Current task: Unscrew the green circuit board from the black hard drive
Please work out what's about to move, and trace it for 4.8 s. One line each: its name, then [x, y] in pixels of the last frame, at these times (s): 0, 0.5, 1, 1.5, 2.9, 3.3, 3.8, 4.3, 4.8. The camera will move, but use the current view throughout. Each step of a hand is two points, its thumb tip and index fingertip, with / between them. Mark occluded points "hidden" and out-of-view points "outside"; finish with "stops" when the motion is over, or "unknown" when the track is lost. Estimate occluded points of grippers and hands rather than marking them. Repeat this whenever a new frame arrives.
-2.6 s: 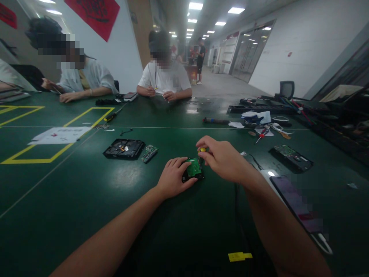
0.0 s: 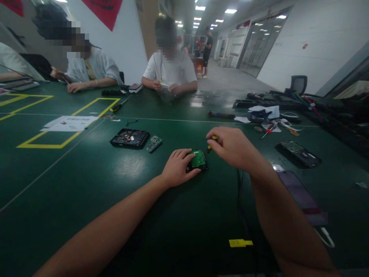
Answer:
black hard drive with green circuit board: [197, 161] [196, 161] [197, 161] [196, 161] [197, 169] [197, 172] [194, 170] [193, 165] [193, 163]
yellow and black screwdriver: [211, 144] [209, 143] [210, 143] [221, 128] hidden [222, 157] [228, 166] [231, 170] [231, 172]
left hand: [199, 170]/[197, 155] [199, 170]/[196, 155] [199, 170]/[196, 155] [199, 170]/[196, 155] [199, 177]/[201, 157] [198, 179]/[202, 158] [188, 189]/[190, 152] [186, 176]/[184, 148] [181, 167]/[183, 151]
right hand: [210, 140]/[208, 141] [212, 141]/[206, 138] [209, 143]/[204, 137] [215, 127]/[215, 127] [214, 147]/[210, 141] [208, 141]/[207, 142] [212, 148]/[212, 151] [212, 156]/[214, 156] [212, 158]/[214, 158]

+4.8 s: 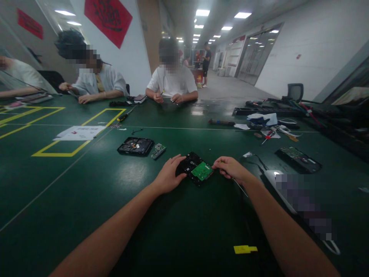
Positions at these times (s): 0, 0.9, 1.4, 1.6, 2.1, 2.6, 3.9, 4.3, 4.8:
yellow and black screwdriver: [233, 178] [229, 173] hidden hidden hidden hidden [221, 153] stops
left hand: [184, 173]/[186, 157] [190, 156]/[194, 155] [194, 167]/[195, 165] [190, 163]/[192, 165] [189, 162]/[189, 169] [197, 170]/[197, 168] [203, 187]/[206, 180] stops
right hand: [214, 164]/[216, 164] [213, 165]/[214, 166] [207, 168]/[205, 169] [205, 169]/[204, 170] [205, 169]/[204, 170] [213, 163]/[209, 158] [219, 156]/[222, 142] [219, 158]/[224, 140] [220, 157]/[225, 141]

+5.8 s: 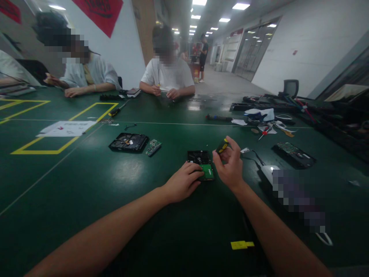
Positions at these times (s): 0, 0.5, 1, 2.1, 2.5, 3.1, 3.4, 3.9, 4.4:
yellow and black screwdriver: [221, 148] [216, 150] [218, 150] [214, 152] [210, 149] [212, 154] [211, 153] [212, 154] [207, 151]
right hand: [215, 153]/[228, 137] [210, 155]/[222, 139] [210, 156]/[221, 139] [212, 151]/[214, 142] [208, 149]/[209, 142] [212, 153]/[211, 149] [214, 154]/[211, 144] [208, 152]/[211, 144] [208, 142]/[204, 144]

